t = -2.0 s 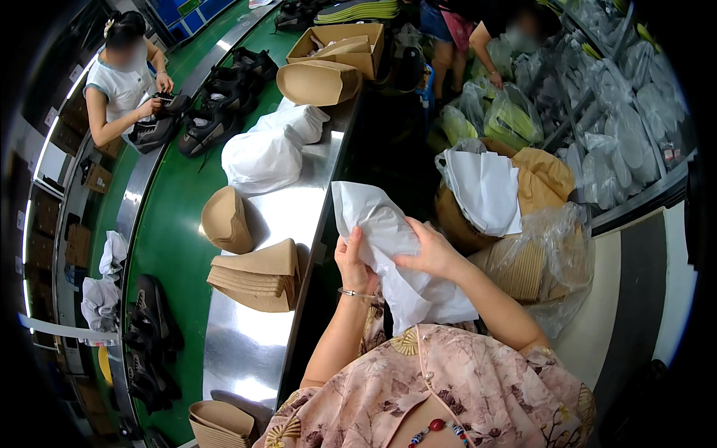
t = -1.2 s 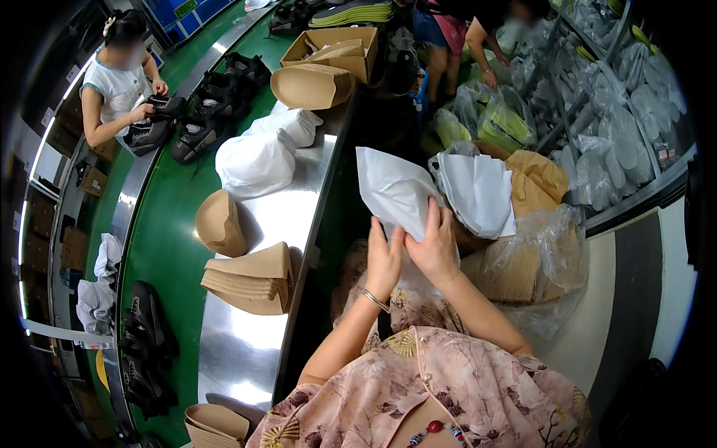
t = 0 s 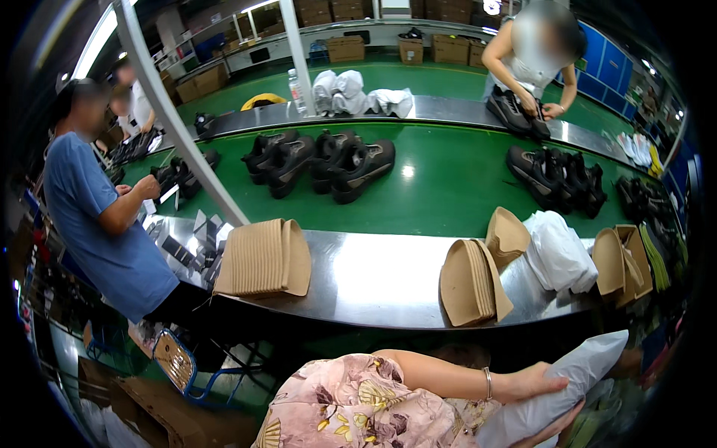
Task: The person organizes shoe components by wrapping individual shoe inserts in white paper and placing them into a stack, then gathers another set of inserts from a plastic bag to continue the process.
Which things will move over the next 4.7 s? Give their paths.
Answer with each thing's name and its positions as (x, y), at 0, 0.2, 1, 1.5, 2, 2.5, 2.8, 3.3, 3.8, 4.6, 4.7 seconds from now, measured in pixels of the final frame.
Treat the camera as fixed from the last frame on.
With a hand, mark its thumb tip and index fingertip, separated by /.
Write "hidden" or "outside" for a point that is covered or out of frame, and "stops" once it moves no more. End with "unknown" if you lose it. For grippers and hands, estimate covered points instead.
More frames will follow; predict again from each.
shoe insert wrapped in white paper: (557, 386) (555, 371) (538, 337) (574, 303) (631, 266) (642, 224) (626, 218) (604, 188) (590, 169) (607, 189) (606, 194)
left hand: (566, 380)/(571, 382) (561, 362)/(565, 361) (522, 340)/(542, 356) (583, 334)/(582, 322) (640, 269)/(632, 280) (658, 241)/(641, 244) (641, 230)/(626, 232) (623, 202)/(608, 201) (613, 184)/(595, 180) (603, 186)/(582, 172) (595, 184)/(583, 173)
right hand: (571, 397)/(573, 387) (568, 382)/(573, 377) (560, 359)/(555, 343) (570, 381)/(592, 336) (628, 303)/(632, 306) (651, 268)/(648, 266) (663, 248)/(649, 236) (637, 204)/(624, 208) (623, 184)/(604, 177) (613, 216)/(620, 200) (616, 219)/(623, 197)

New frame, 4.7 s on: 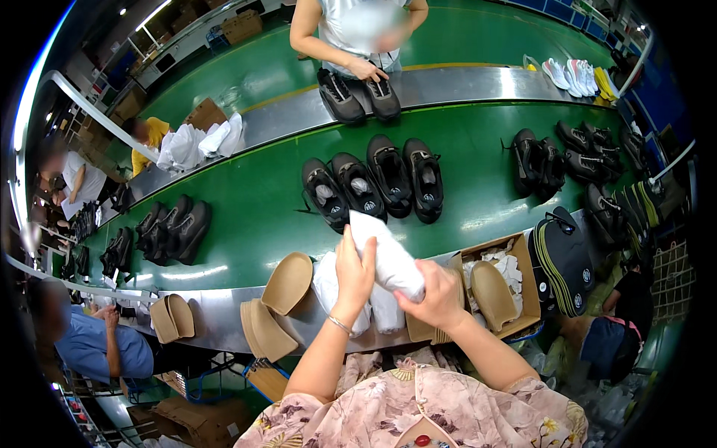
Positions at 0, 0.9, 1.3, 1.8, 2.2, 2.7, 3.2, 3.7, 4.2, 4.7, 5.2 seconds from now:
shoe insert wrapped in white paper: (387, 255) (449, 216) (469, 234) (443, 245) (397, 189) (384, 178) hidden hidden hidden hidden hidden
left hand: (371, 240)/(351, 228) (399, 175)/(391, 189) (404, 183)/(400, 180) (398, 148)/(397, 149) (386, 176)/(393, 150) (386, 165)/(386, 159) (377, 167)/(379, 162) (372, 161)/(371, 156) (369, 162)/(365, 146) (263, 364)/(256, 357) (286, 394)/(281, 391)
right hand: (402, 288)/(423, 257) (448, 234)/(472, 222) (470, 255)/(493, 244) (446, 262)/(470, 247) (401, 200)/(418, 178) (385, 196)/(390, 174) (376, 182)/(381, 178) (369, 180)/(376, 175) (384, 199)/(392, 188) outside outside

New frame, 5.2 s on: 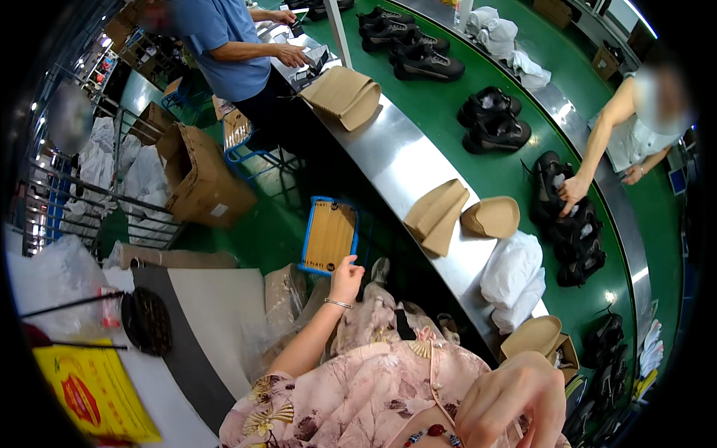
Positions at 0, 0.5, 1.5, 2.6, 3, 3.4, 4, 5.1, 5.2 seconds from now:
blue-framed stool with wooden seat: (330, 236) (324, 245) (308, 252) (275, 250) (274, 258) stops
tall clear plastic bag full of inserts: (179, 260) (179, 260) (179, 260) (179, 260) (179, 260) (179, 260) (166, 304) (172, 312) (171, 311)
left hand: (362, 267)/(357, 258) (354, 222)/(356, 212) (319, 222)/(310, 210) (246, 256)/(238, 261) (197, 250)/(193, 257) (125, 250)/(118, 252) (122, 265)/(111, 268) (144, 274)/(140, 276) (143, 275)/(139, 276)
right hand: outside (424, 219)/(416, 195) (446, 227)/(443, 209) (246, 136)/(244, 137) (126, 227)/(122, 227) (126, 266)/(123, 268) (132, 277)/(130, 280) (129, 292)/(129, 291) (129, 290)/(129, 290)

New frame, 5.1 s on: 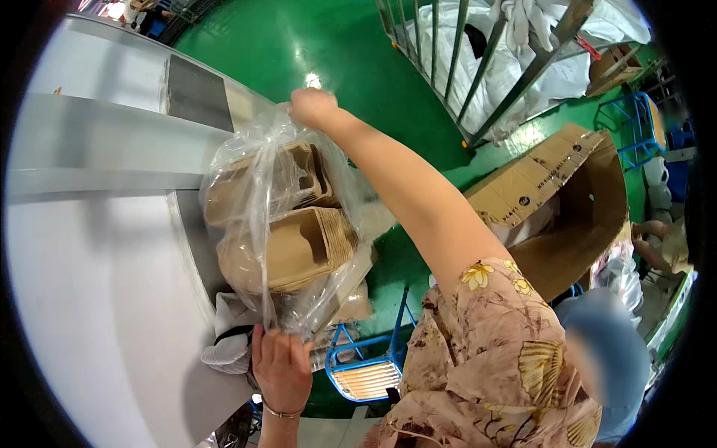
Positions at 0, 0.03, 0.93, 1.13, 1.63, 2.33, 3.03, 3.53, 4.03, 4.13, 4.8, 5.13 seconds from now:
blue-framed stool with wooden seat: (365, 376) (365, 376) (365, 376) (365, 376) (365, 376) (377, 344) (411, 317) stops
tall clear plastic bag full of inserts: (286, 218) (287, 215) (330, 196) (330, 196) (330, 196) (330, 196) hidden hidden hidden hidden hidden hidden
loose clear plastic bag: hidden hidden hidden hidden hidden hidden hidden hidden hidden hidden (404, 424) (426, 434)
left hand: (306, 355)/(300, 342) (306, 348)/(298, 334) (364, 398)/(368, 392) (393, 409)/(402, 401) (390, 405)/(398, 397) (387, 404)/(390, 395) (375, 407)/(376, 403) (403, 401)/(406, 400) (398, 384)/(399, 384) (400, 389)/(400, 389) (411, 432)/(410, 434) (398, 444)/outside
right hand: (291, 104)/(296, 95) (294, 105)/(299, 93) (395, 423)/(395, 418) (414, 434)/(415, 429) (425, 430)/(427, 425) (383, 438)/(386, 437) (369, 415)/(368, 411) (371, 392)/(372, 390) (356, 384)/(358, 383) (356, 386)/(359, 385) (399, 418)/(401, 415) (409, 441)/(410, 441)

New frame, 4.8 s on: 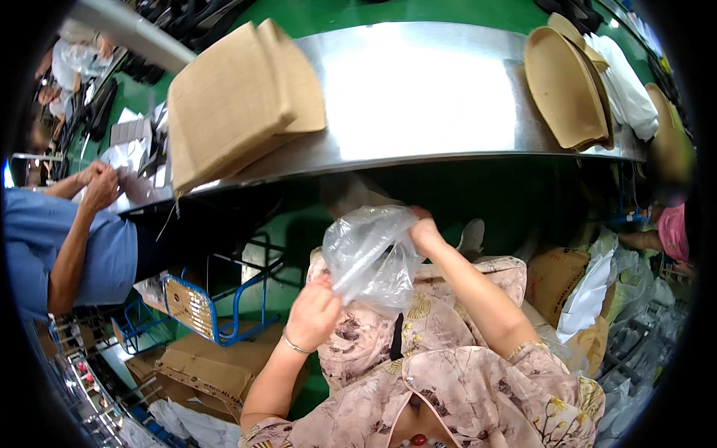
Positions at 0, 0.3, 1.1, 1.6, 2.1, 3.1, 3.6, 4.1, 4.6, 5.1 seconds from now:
loose clear plastic bag: (372, 253) (301, 244) (377, 253) (358, 217) (329, 204) (381, 197) (242, 212) (278, 221) (240, 221) (247, 229)
uneven stack of brown shoe inserts: hidden hidden hidden hidden hidden hidden (277, 239) (277, 239) (277, 239) (307, 241)
thick stack of brown shoe inserts: hidden hidden hidden hidden hidden hidden (337, 227) (337, 227) (337, 227) (375, 222)
left hand: (336, 301)/(336, 299) (367, 284)/(354, 259) (269, 332)/(263, 332) (284, 310)/(286, 301) (200, 290)/(199, 283) (213, 223)/(217, 214) (155, 253)/(154, 250) (295, 258)/(280, 257) (299, 253)/(279, 251) (312, 249)/(312, 259)
right hand: (399, 216)/(396, 215) (372, 194)/(367, 202) (507, 171)/(506, 164) (414, 200)/(434, 192) (456, 198)/(462, 190) (453, 209)/(453, 216) (395, 192)/(395, 203) (418, 197)/(413, 200) (356, 207)/(365, 190) (373, 206)/(378, 198)

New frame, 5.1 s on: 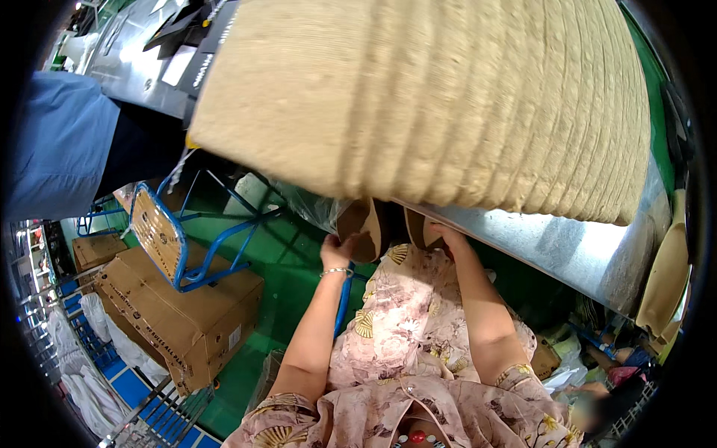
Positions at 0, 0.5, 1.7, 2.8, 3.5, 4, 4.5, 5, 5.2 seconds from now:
uneven stack of brown shoe inserts: (360, 227) (348, 230) (362, 225) (310, 425) hidden (687, 205) hidden hidden hidden
thick stack of brown shoe inserts: (422, 228) (399, 227) (421, 235) (438, 414) (660, 282) (673, 256) (664, 261) stops
small stack of brown shoe inserts: (689, 251) (689, 251) (689, 251) (689, 251) (689, 251) (689, 251) (689, 251) (683, 229) hidden
left hand: (350, 229)/(341, 236) (347, 243)/(314, 228) (362, 228)/(350, 219) (315, 432)/(283, 398) (645, 281)/(678, 203) (646, 257)/(669, 182) (635, 349)/(656, 330) (667, 324)/(678, 283) (659, 294)/(679, 255)
right hand: (433, 214)/(437, 206) (415, 227)/(416, 215) (433, 225)/(434, 219) outside/(494, 431) unknown

